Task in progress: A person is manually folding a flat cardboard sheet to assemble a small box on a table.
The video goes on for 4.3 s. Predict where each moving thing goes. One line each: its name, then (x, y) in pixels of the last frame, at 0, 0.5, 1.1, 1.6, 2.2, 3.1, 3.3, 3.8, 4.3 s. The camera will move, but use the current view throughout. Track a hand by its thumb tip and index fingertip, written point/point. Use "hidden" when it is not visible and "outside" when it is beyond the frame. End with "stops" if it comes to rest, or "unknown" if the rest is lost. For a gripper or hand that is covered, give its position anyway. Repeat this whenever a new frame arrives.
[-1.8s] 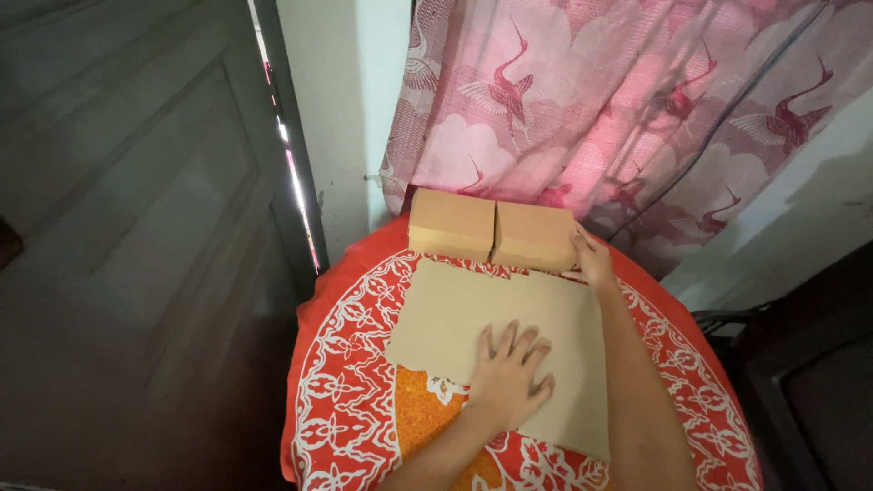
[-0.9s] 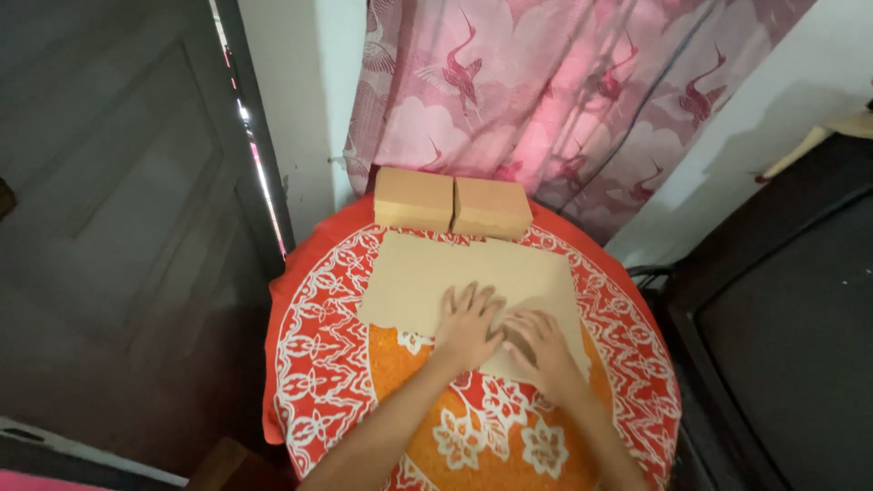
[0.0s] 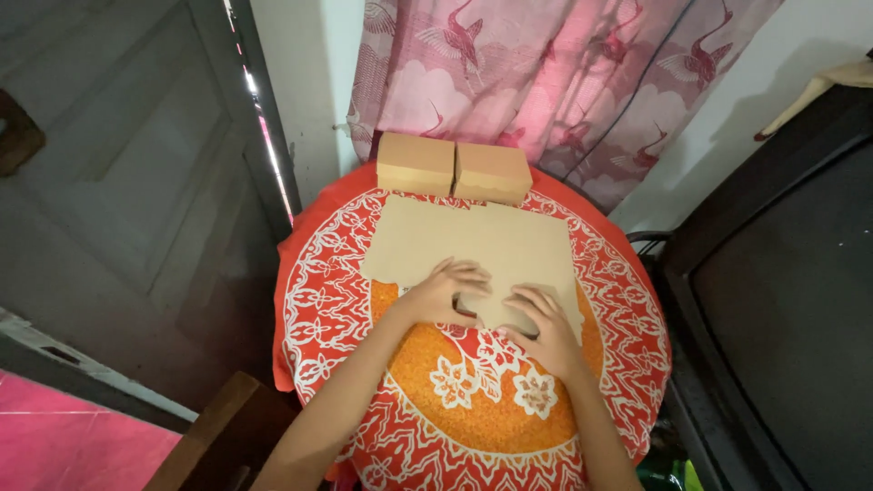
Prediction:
flat die-cut cardboard sheet: (477, 259) (477, 259) (477, 259) (476, 258) (485, 254) (490, 233) (486, 244) (484, 256) (489, 289)
left hand: (479, 329)/(491, 296) (468, 314)/(480, 289) (466, 308)/(479, 287) (475, 272)/(470, 277) (483, 279)/(476, 275) (477, 264)/(480, 258) (458, 246)/(447, 243) (435, 254)/(429, 252) (435, 258)/(431, 252)
right hand: (502, 331)/(501, 303) (501, 330)/(503, 304) (502, 331)/(503, 305) (508, 330)/(505, 309) (533, 309)/(524, 301) (538, 305)/(539, 298) (528, 308)/(526, 302) (658, 330)/(657, 313) (646, 300)/(617, 287)

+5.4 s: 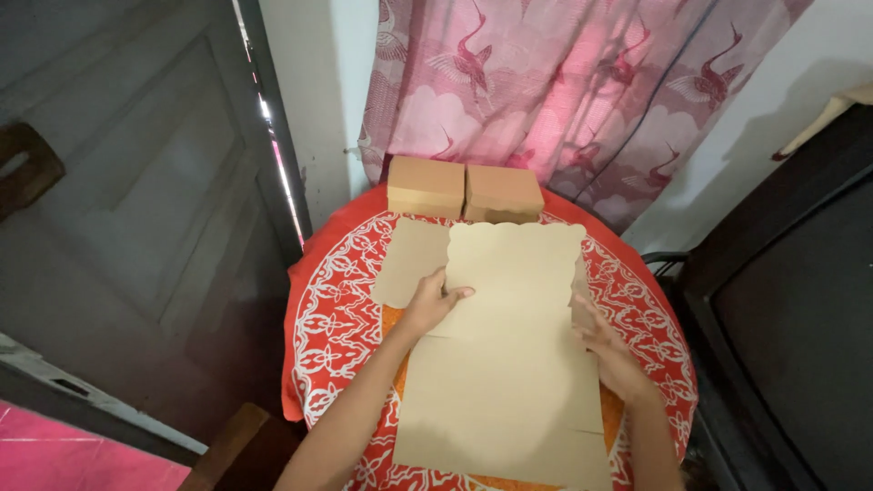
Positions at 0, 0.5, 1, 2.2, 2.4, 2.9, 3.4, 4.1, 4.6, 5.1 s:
flat die-cut cardboard sheet: (507, 348) (504, 348) (512, 332) (518, 309) (518, 310) (516, 313) (517, 322) stops
left hand: (467, 290)/(458, 273) (470, 298)/(461, 270) (485, 270)/(474, 268) (486, 202)/(490, 182) (490, 200)/(496, 184) (490, 199)/(498, 192) (508, 215)/(512, 208) (519, 238)/(524, 213) (520, 241)/(525, 218) (497, 230)/(505, 208)
right hand: (576, 334)/(579, 288) (571, 270)/(581, 245) (570, 239)/(578, 221) (583, 217)/(590, 195) (586, 217)/(590, 197) (592, 220)/(589, 214) (584, 223)/(577, 222) (580, 250)/(582, 223) (572, 254)/(574, 234) (579, 248)/(582, 229)

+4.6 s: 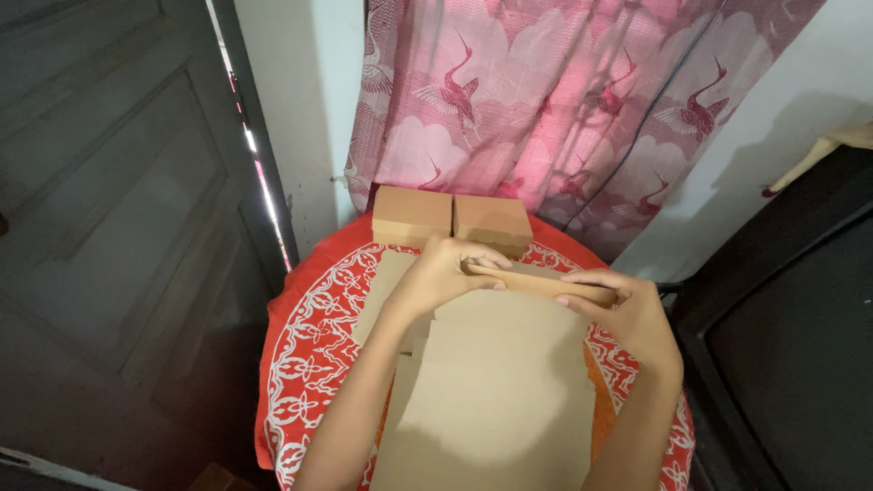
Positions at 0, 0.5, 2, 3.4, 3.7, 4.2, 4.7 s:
flat die-cut cardboard sheet: (502, 382) (504, 376) (517, 378) (511, 376) (520, 381) (516, 382) (512, 383)
left hand: (504, 291)/(510, 266) (480, 278)/(489, 254) (478, 281)/(481, 273) (488, 277)/(489, 277) (490, 282)/(490, 285) (502, 290)/(491, 289) (509, 292)/(491, 300)
right hand: (561, 303)/(563, 281) (568, 296)/(571, 276) (587, 295)/(591, 274) (563, 289)/(567, 273) (569, 290)/(573, 270) (563, 290)/(564, 271) (554, 290)/(554, 274)

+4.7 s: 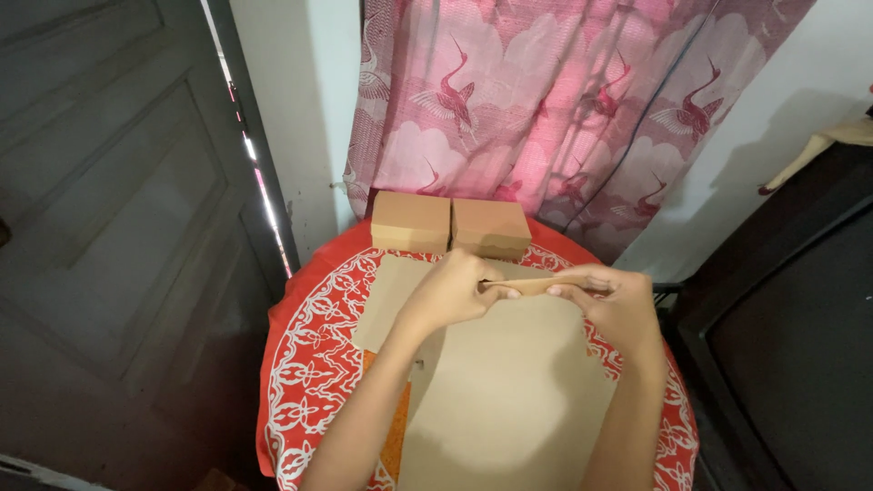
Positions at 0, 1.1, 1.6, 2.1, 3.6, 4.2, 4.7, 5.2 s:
flat die-cut cardboard sheet: (511, 385) (501, 382) (499, 388) (525, 393) (495, 389) (522, 397) (538, 389) (515, 393)
left hand: (508, 294)/(490, 301) (511, 296)/(498, 311) (514, 300)/(492, 316) (493, 299)/(488, 308) (481, 288)/(457, 305) (494, 303)/(491, 316) (454, 247)/(455, 257) (487, 287)/(497, 277)
right hand: (553, 291)/(552, 275) (526, 286)/(527, 283) (554, 279)/(542, 277) (609, 284)/(588, 276) (578, 278)/(574, 264) (556, 292)/(558, 289) (598, 288)/(596, 289) (568, 287)/(574, 259)

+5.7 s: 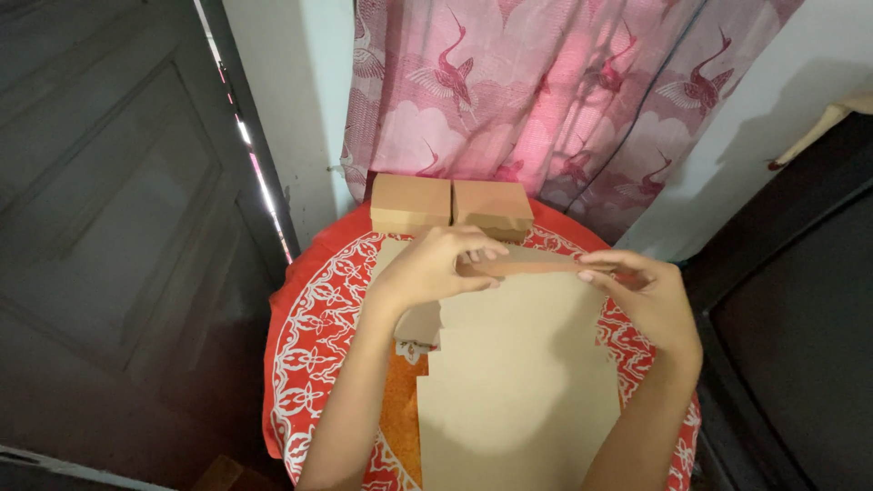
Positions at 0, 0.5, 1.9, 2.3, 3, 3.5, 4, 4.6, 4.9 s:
flat die-cut cardboard sheet: (520, 374) (513, 372) (514, 375) (516, 375) (540, 359) (517, 360) stops
left hand: (494, 288)/(504, 258) (494, 268)/(507, 248) (511, 280)/(516, 269) (537, 278)/(519, 280) (495, 265)/(483, 264) (530, 252)/(538, 236) (532, 270)/(537, 251) (510, 242)/(508, 258) (509, 244)/(502, 261)
right hand: (583, 271)/(583, 255) (610, 256)/(612, 222) (561, 277)/(563, 261) (537, 260)/(548, 253) (618, 232)/(648, 236) (565, 241)/(574, 235) (546, 238)/(547, 221) (578, 235)/(590, 214) (567, 244)/(580, 224)

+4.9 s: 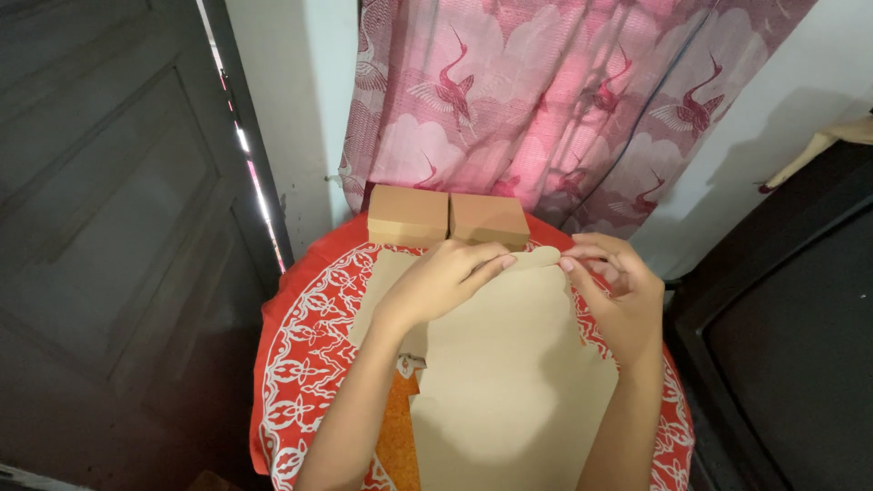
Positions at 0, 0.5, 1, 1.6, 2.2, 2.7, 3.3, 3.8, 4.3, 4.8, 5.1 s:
left hand: (506, 260)/(498, 277) (503, 258)/(491, 279) (498, 253)/(482, 276) (511, 264)/(493, 282) (511, 275)/(497, 284) (516, 277)/(494, 289) (515, 273)/(507, 286) stops
right hand: (563, 261)/(576, 241) (558, 265)/(569, 253) (545, 274)/(552, 265) (525, 284)/(532, 273) (546, 276)/(551, 262) (540, 271)/(541, 264) (538, 274)/(533, 269) (533, 276)/(532, 273) (535, 283)/(533, 279) stops

